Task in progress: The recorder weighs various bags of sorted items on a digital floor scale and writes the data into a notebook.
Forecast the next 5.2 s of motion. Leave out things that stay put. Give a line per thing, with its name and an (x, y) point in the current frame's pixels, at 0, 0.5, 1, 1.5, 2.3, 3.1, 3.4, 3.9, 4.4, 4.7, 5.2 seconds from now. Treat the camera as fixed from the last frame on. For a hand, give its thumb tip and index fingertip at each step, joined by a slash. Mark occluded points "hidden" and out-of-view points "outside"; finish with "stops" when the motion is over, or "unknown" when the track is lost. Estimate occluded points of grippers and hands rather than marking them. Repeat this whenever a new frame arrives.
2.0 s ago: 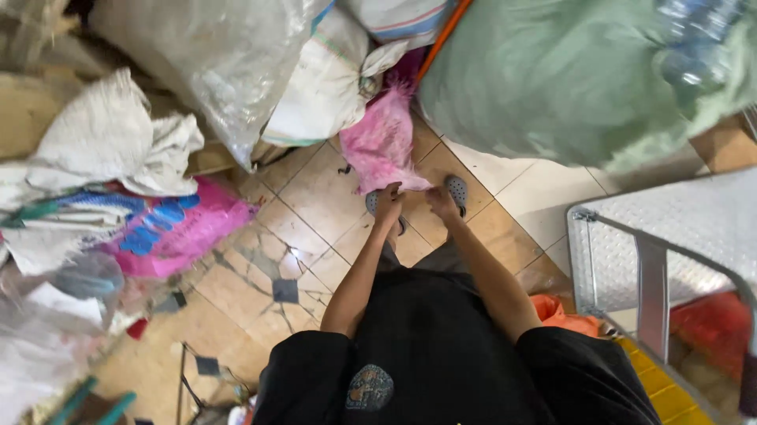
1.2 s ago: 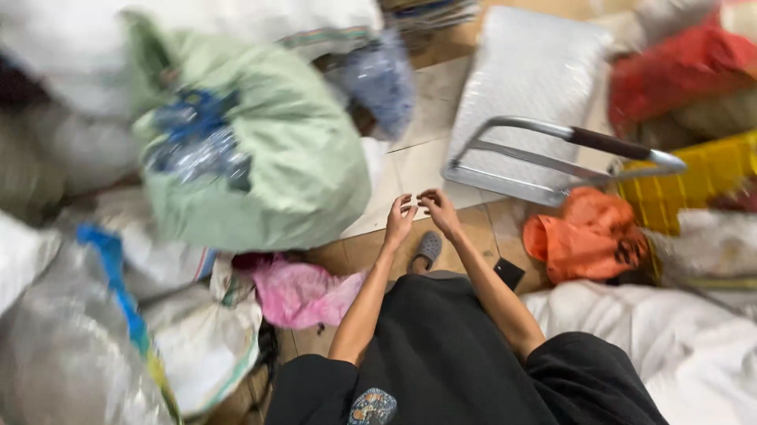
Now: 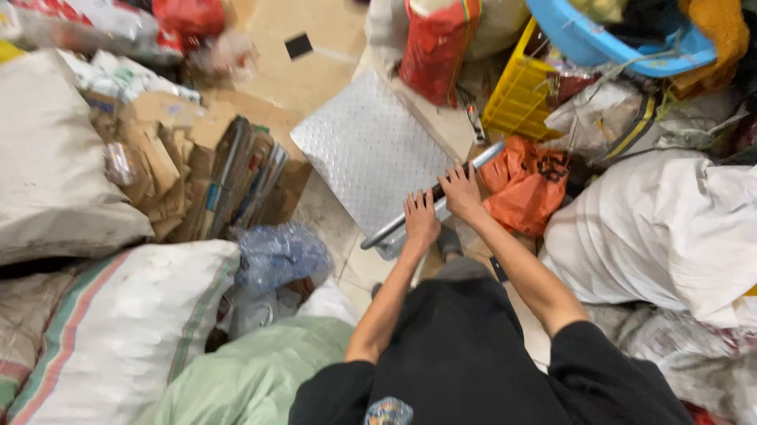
metal platform trolley: (378, 159) (383, 134) (357, 106) (335, 99) (309, 44) outside outside (301, 52) stops
left hand: (434, 217)/(428, 187) (430, 196)/(423, 195) (398, 176)/(391, 173) (372, 167)/(368, 167) (342, 114)/(339, 115) (291, 33)/(285, 34) (284, 12)/outside outside (411, 8)/(409, 14) (418, 3)/(415, 9) outside/(415, 5)
right hand: (453, 195)/(440, 175) (443, 191)/(443, 184) (412, 179)/(412, 172) (382, 162)/(382, 158) (352, 107)/(352, 102) (296, 26)/(297, 21) (291, 5)/outside outside outside outside/(472, 19) outside/(477, 13)

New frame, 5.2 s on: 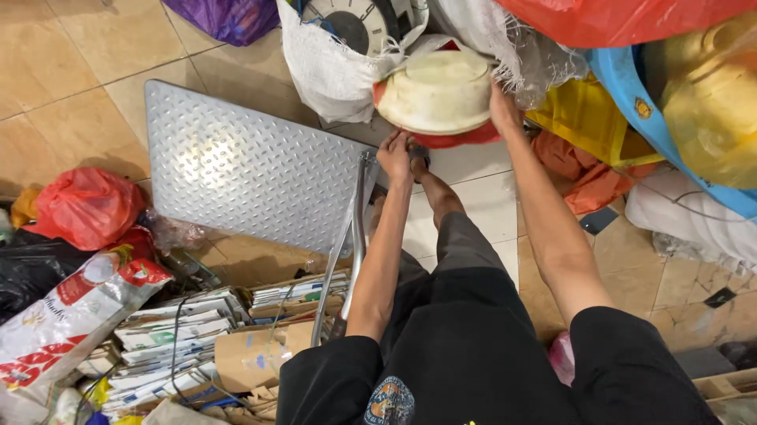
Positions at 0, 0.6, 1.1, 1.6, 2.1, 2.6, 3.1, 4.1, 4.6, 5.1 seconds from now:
cream plastic bowl: (435, 92) (432, 96) (361, 130) (377, 130) (351, 105) (355, 22) stops
pink lunch box base: hidden hidden (431, 118) (431, 118) (431, 118) (416, 87) (410, 99) (402, 228) (376, 277) (353, 282)
white lunch box lid with cartoon bear: hidden hidden (433, 113) (433, 113) (433, 113) (418, 81) (416, 88) (425, 223) (394, 272) (418, 252)
left hand: (402, 131)/(400, 129) (386, 131)/(393, 131) (354, 158)/(371, 153) (365, 164)/(372, 154) (340, 146)/(347, 130) (333, 95)/(332, 87) (384, 137)/(384, 132) (431, 237)/(353, 202) (390, 269)/(348, 211) (367, 276)/(313, 239)
right hand: (495, 75)/(500, 86) (481, 102)/(479, 95) (379, 197)/(387, 182) (410, 197)/(413, 181) (414, 166)/(414, 150) (428, 96)/(438, 67) (422, 119)/(438, 75) (435, 239)/(407, 208) (400, 298)/(388, 230) (400, 281)/(423, 210)

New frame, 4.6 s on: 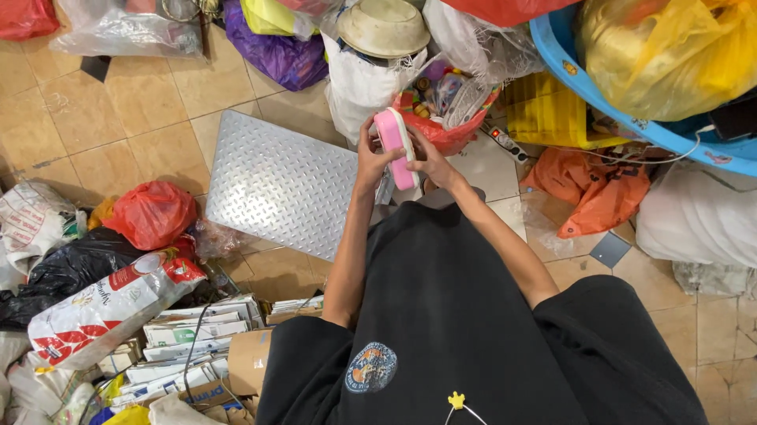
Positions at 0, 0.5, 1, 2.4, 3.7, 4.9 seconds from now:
pink lunch box base: (393, 150) (375, 161) (336, 163) (354, 155) (361, 162) outside
white lunch box lid with cartoon bear: (406, 146) (425, 141) (435, 133) (426, 124) (361, 153) hidden
left hand: (403, 149)/(375, 113) (386, 164)/(349, 131) (300, 180)/(330, 134) (320, 158)/(346, 137) (341, 167)/(358, 146) (385, 74)/(380, 70)
right hand: (409, 162)/(403, 125) (411, 169)/(429, 119) (467, 140)/(424, 117) (471, 121)/(416, 106) (366, 190)/(374, 124) (434, 61)/(430, 50)

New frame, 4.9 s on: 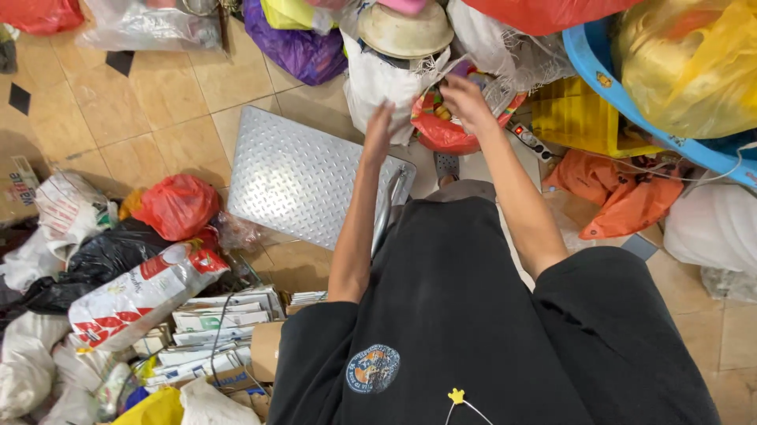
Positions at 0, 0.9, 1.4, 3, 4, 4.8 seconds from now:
red woven sack of bottle caps: (461, 112) (461, 118) (462, 129) (458, 124) (460, 136) (456, 148)
flat grey translucent plastic piece: (498, 94) (481, 127) (492, 133) hidden hidden hidden
left hand: (390, 105)/(386, 96) (454, 153)/(452, 125) (452, 165)/(456, 157) (379, 87)/(374, 87) (428, 167)/(414, 142) (425, 155)/(407, 143)
right hand: (441, 89)/(438, 76) (457, 131)/(498, 110) (476, 136)/(506, 112) (468, 136)/(466, 119) (472, 181)/(472, 178) (499, 167)/(500, 172)

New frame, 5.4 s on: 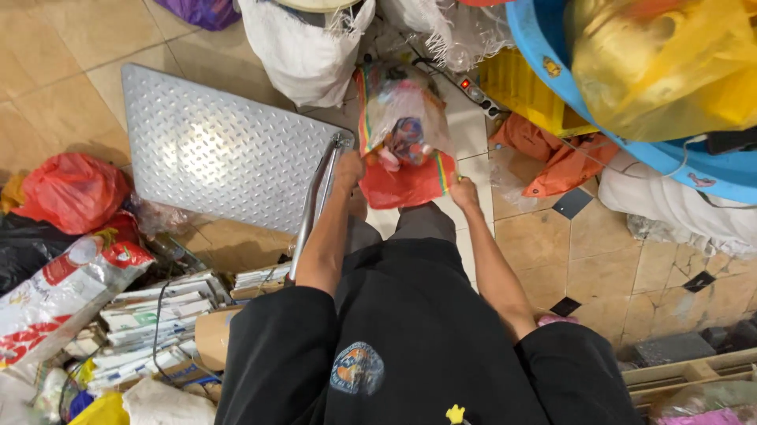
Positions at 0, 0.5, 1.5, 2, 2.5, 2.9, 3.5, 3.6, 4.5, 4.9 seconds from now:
metal platform trolley: (231, 151) (231, 151) (231, 151) (231, 151) (231, 151) (148, 303) (207, 298) (227, 297) (314, 341) (376, 356)
red woven sack of bottle caps: (405, 136) (369, 150) (134, 306) (248, 242) (225, 279) (218, 312) (271, 291) (280, 288) (375, 323) (417, 343)
left hand: (363, 155)/(359, 157) (316, 139)/(325, 150) (153, 348)/(175, 348) (274, 269)/(277, 269) (258, 309)/(238, 310) (271, 343)/(245, 337) (313, 314)/(303, 312) (322, 311)/(311, 308) (413, 341)/(401, 338) (445, 366)/(434, 361)
right hand: (453, 169)/(455, 182) (441, 156)/(441, 176) (124, 233)/(144, 240) (245, 201)/(257, 190) (260, 252)/(271, 236) (281, 334)/(273, 306) (317, 302)/(309, 294) (326, 297)/(321, 288) (430, 326)/(424, 318) (462, 351)/(457, 344)

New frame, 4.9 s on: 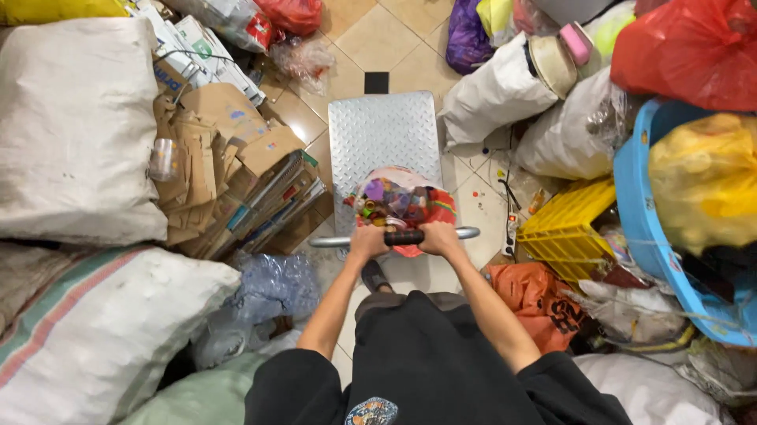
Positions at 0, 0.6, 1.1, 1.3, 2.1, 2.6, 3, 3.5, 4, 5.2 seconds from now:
metal platform trolley: (386, 163) (416, 244) (441, 326) (442, 352) outside outside outside outside outside outside
red woven sack of bottle caps: (402, 203) (417, 280) (462, 364) (470, 396) outside outside outside outside outside outside
left hand: (390, 245)/(384, 237) (398, 325)/(393, 315) (448, 408)/(439, 399) outside outside outside outside outside outside outside
right hand: (421, 243)/(422, 237) (437, 323)/(435, 314) (484, 403)/(482, 394) outside outside outside outside outside outside outside

